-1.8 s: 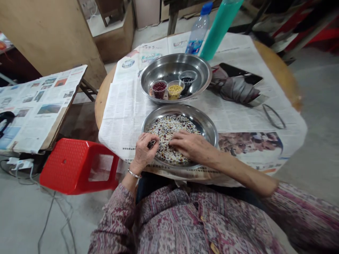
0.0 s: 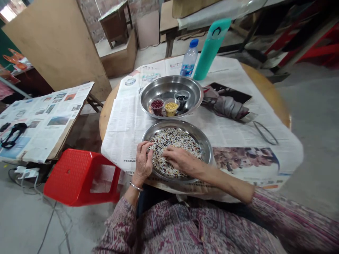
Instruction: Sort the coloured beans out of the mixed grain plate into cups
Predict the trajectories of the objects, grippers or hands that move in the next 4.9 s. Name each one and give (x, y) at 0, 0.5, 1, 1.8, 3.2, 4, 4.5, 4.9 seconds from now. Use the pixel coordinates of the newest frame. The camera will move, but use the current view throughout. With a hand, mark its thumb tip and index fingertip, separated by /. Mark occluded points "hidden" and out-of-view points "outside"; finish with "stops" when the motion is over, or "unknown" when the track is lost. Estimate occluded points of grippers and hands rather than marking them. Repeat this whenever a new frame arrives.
left hand: (151, 151)/(154, 146) (152, 151)/(155, 146) (152, 151)/(156, 148) (149, 151)/(152, 143) (150, 150)/(154, 145) (156, 150)/(160, 143) (165, 148)/(172, 140) (158, 158)/(168, 155)
right hand: (167, 160)/(163, 161) (164, 150)/(164, 146) (179, 171)/(178, 177) (155, 163)/(153, 163) (180, 167)/(174, 162) (190, 145)/(185, 142) (179, 147)/(169, 144) (178, 170)/(166, 169)

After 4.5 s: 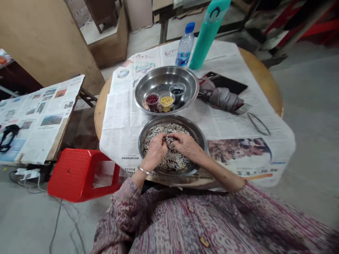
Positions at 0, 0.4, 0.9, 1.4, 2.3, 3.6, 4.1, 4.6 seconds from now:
left hand: (161, 143)/(168, 135) (154, 154)/(164, 150) (154, 152)/(158, 152) (153, 151)/(156, 151) (150, 150)/(153, 145) (148, 149)/(151, 144) stops
right hand: (174, 142)/(165, 138) (174, 164)/(163, 164) (181, 148)/(173, 150) (164, 147)/(159, 149) (167, 141)/(165, 137) (163, 163)/(161, 164) (151, 139)/(150, 133) (176, 136)/(170, 138)

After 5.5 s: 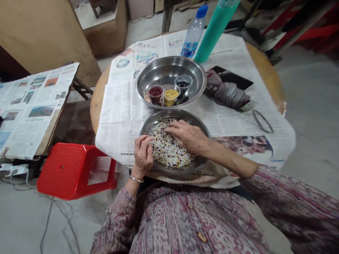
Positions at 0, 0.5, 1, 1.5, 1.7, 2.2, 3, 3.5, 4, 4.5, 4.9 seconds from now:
left hand: (150, 144)/(154, 139) (150, 144)/(155, 139) (161, 150)/(164, 141) (166, 145)/(168, 134) (162, 154)/(169, 144) (168, 152)/(173, 150) (174, 146)/(179, 144) (178, 142)/(184, 141) (169, 150)/(169, 135) (181, 131)/(185, 130) (172, 128)/(169, 121)
right hand: (175, 135)/(165, 134) (169, 140)/(164, 140) (186, 142)/(180, 137) (172, 142)/(166, 142) (175, 154)/(167, 155) (183, 144)/(173, 143) (192, 141)/(181, 138) (196, 143)/(186, 143) (191, 139)/(182, 137) (193, 139)/(185, 136) (193, 140)/(185, 136)

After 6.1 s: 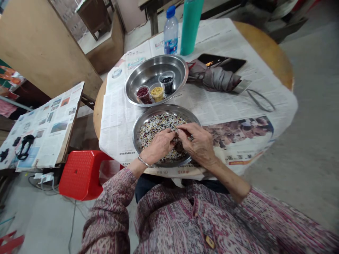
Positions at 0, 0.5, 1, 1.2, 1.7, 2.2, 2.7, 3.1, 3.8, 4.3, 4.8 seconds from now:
left hand: (171, 142)/(175, 139) (152, 152)/(151, 150) (166, 144)/(167, 137) (170, 142)/(173, 138) (161, 153)/(165, 156) (172, 146)/(177, 140) (151, 131)/(154, 128) (163, 140)/(169, 138) (158, 130)/(161, 128) (148, 134)/(154, 134) (144, 138)/(143, 142)
right hand: (180, 131)/(175, 130) (179, 131)/(174, 131) (181, 131)/(174, 129) (181, 131)/(174, 130) (180, 131)/(175, 130) (180, 132)/(174, 130) (180, 132)/(174, 131) (180, 132)/(174, 132) (179, 131)/(173, 131) (177, 134)/(171, 134) (157, 154)/(154, 158)

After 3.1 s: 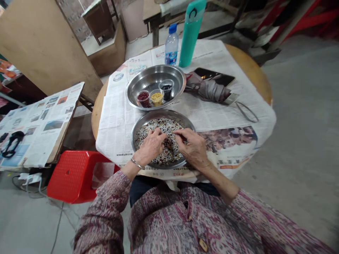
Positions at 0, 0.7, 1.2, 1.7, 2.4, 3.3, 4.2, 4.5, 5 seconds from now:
left hand: (161, 143)/(166, 141) (157, 133)/(159, 131) (147, 136)/(153, 136) (143, 139)/(142, 144) (138, 139)/(141, 138) stops
right hand: (178, 135)/(172, 135) (177, 135)/(171, 134) (175, 137)/(169, 137) (155, 156)/(151, 160) (163, 136)/(158, 138) (173, 153)/(175, 159) (160, 150)/(159, 152) (166, 127)/(166, 126) (151, 157)/(149, 159)

